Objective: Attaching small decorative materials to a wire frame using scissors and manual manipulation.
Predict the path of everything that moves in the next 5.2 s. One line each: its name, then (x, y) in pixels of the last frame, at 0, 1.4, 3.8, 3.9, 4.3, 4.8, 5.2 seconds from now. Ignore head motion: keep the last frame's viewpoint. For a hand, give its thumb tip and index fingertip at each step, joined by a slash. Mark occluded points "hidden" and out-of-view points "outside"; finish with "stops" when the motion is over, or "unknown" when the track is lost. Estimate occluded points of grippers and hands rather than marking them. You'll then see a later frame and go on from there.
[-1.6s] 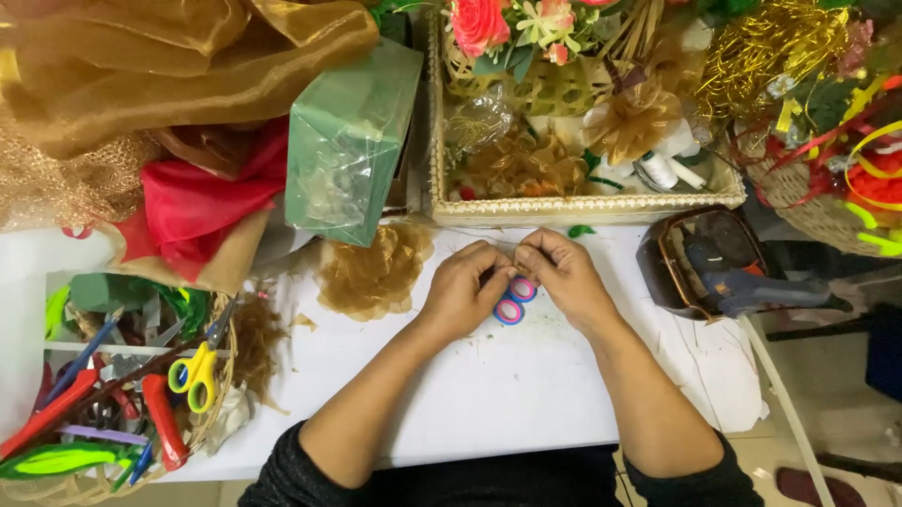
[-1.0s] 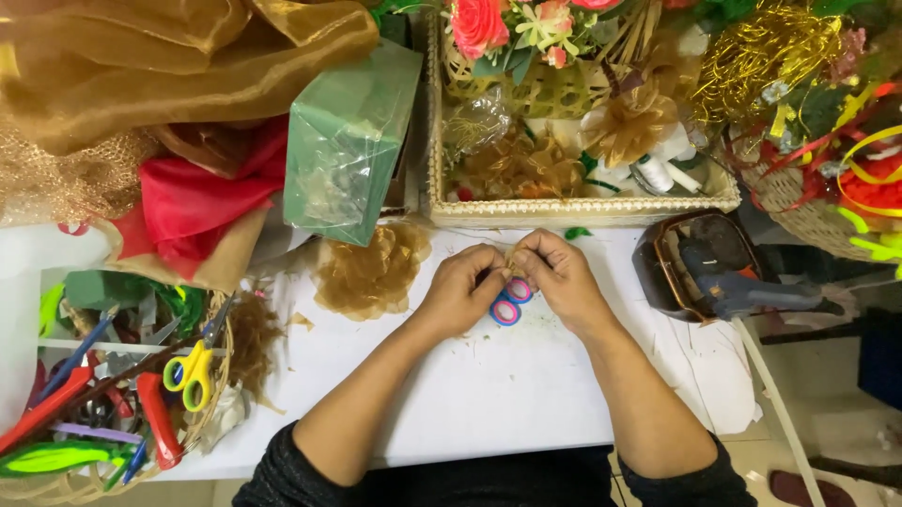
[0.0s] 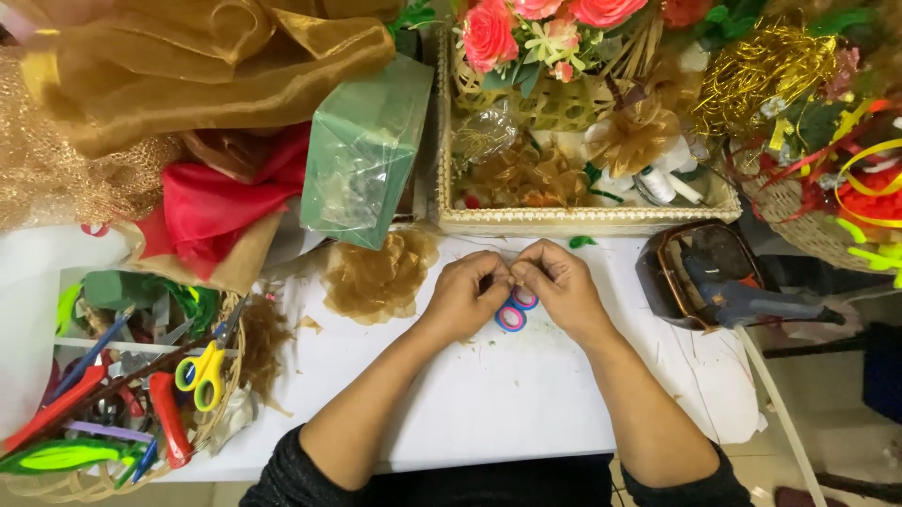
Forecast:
small folded gold fabric piece: (509, 273) (541, 241) hidden hidden hidden hidden hidden
right hand: (515, 265)/(514, 268) (550, 240)/(548, 232) (576, 275)/(566, 256) (557, 270)/(546, 254) (546, 273)/(539, 268) (524, 269)/(495, 263) (524, 267)/(507, 264)

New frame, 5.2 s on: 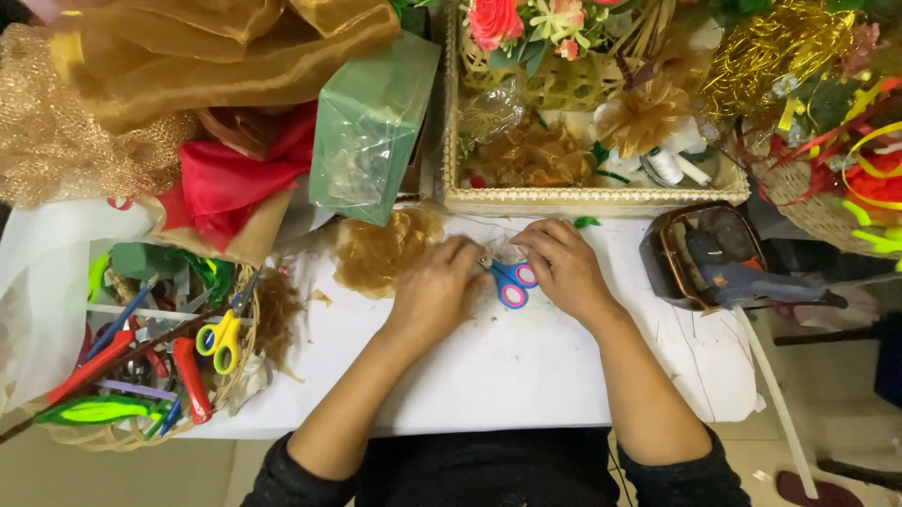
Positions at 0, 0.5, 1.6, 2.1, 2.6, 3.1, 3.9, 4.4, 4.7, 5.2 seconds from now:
sheer gold fabric petal: hidden hidden (476, 239) (521, 250) (510, 256) (497, 252) (505, 255) stops
left hand: (478, 281)/(480, 258) (376, 227)/(361, 227) (455, 247)/(472, 243) (509, 248)/(523, 229) (507, 250)/(511, 238) (493, 243)/(495, 234) (499, 250)/(501, 247) (507, 258)/(504, 248) (501, 253)/(500, 253) (501, 252)/(500, 255)
right hand: (529, 249)/(513, 245) (526, 249)/(514, 245) (512, 253)/(508, 241) (533, 241)/(531, 219) (518, 247)/(517, 234) (506, 241)/(502, 238) (518, 245)/(512, 246) stops

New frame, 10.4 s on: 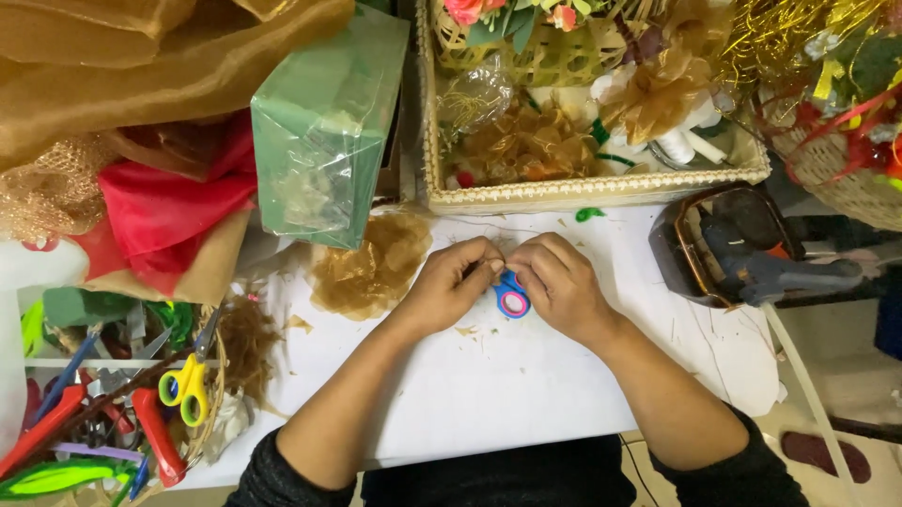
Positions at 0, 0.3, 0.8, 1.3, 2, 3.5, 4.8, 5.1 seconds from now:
left hand: (499, 265)/(497, 273) (491, 266)/(495, 274) (506, 276)/(495, 283) (478, 252)/(482, 261) (495, 267)/(498, 274) stops
right hand: (513, 260)/(509, 262) (508, 264)/(504, 266) (519, 269)/(515, 278) (495, 288)/(504, 264) (513, 266)/(509, 268) (519, 260)/(515, 267) (526, 257)/(516, 252) (514, 265)/(509, 262)

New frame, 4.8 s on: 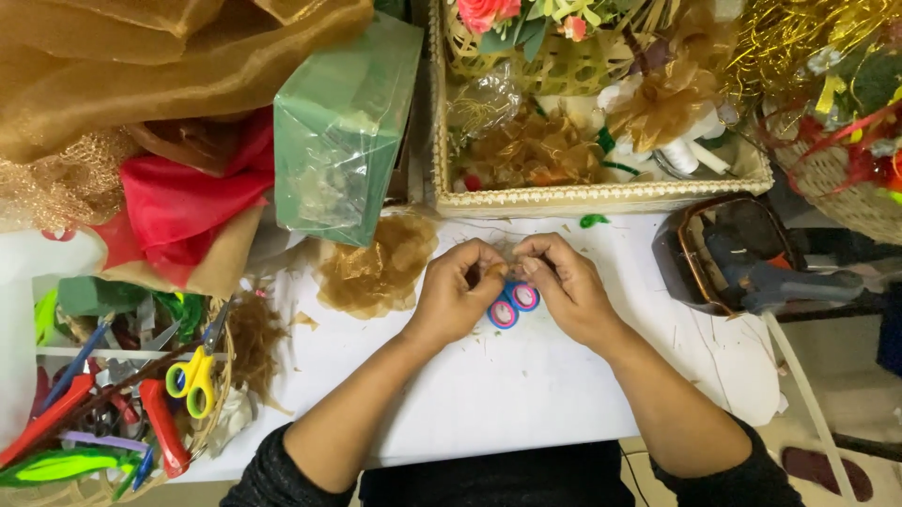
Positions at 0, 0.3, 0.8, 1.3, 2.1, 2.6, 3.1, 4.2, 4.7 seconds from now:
sheer gold fabric petal: (509, 268) (506, 271) (510, 259) (486, 237) (518, 262) (509, 266) (514, 287) (513, 270) (513, 272)
left hand: (500, 271)/(501, 270) (504, 273)/(504, 273) (493, 264)/(494, 260) (469, 242)/(474, 237) (521, 277)/(523, 273) (506, 265)/(507, 262) (510, 295)/(512, 291) (511, 272)/(513, 269) (510, 280)/(508, 273)
right hand: (530, 260)/(520, 255) (518, 267)/(513, 265) (525, 253)/(518, 250) (519, 237)/(508, 233) (537, 241)/(528, 244) (550, 239)/(543, 230) (534, 275)/(517, 261) (537, 255)/(527, 256) (528, 264)/(519, 265)

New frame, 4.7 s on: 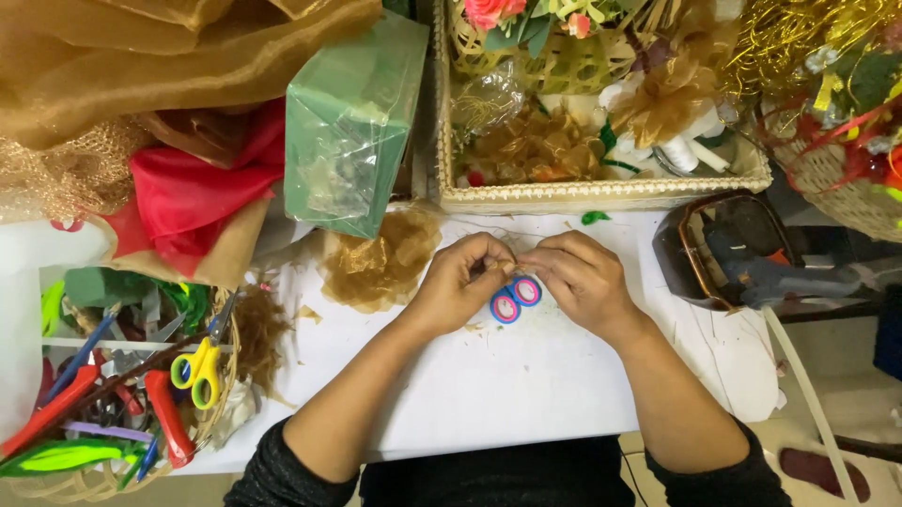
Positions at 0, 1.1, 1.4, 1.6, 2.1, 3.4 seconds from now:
sheer gold fabric petal: (516, 265) (516, 259) (516, 264) (512, 262) (499, 256) hidden
short thin wire: hidden (536, 251) (529, 261) (525, 265) (523, 263) (539, 236)
left hand: (513, 274)/(510, 267) (504, 258)/(504, 258) (505, 260)/(507, 260) (500, 256)/(501, 256) (493, 251)/(495, 249) (893, 322)/(901, 311)
right hand: (531, 257)/(522, 258) (547, 245)/(542, 248) (535, 252)/(531, 256) (528, 259)/(528, 261) (535, 252)/(526, 258) (557, 234)/(551, 239)

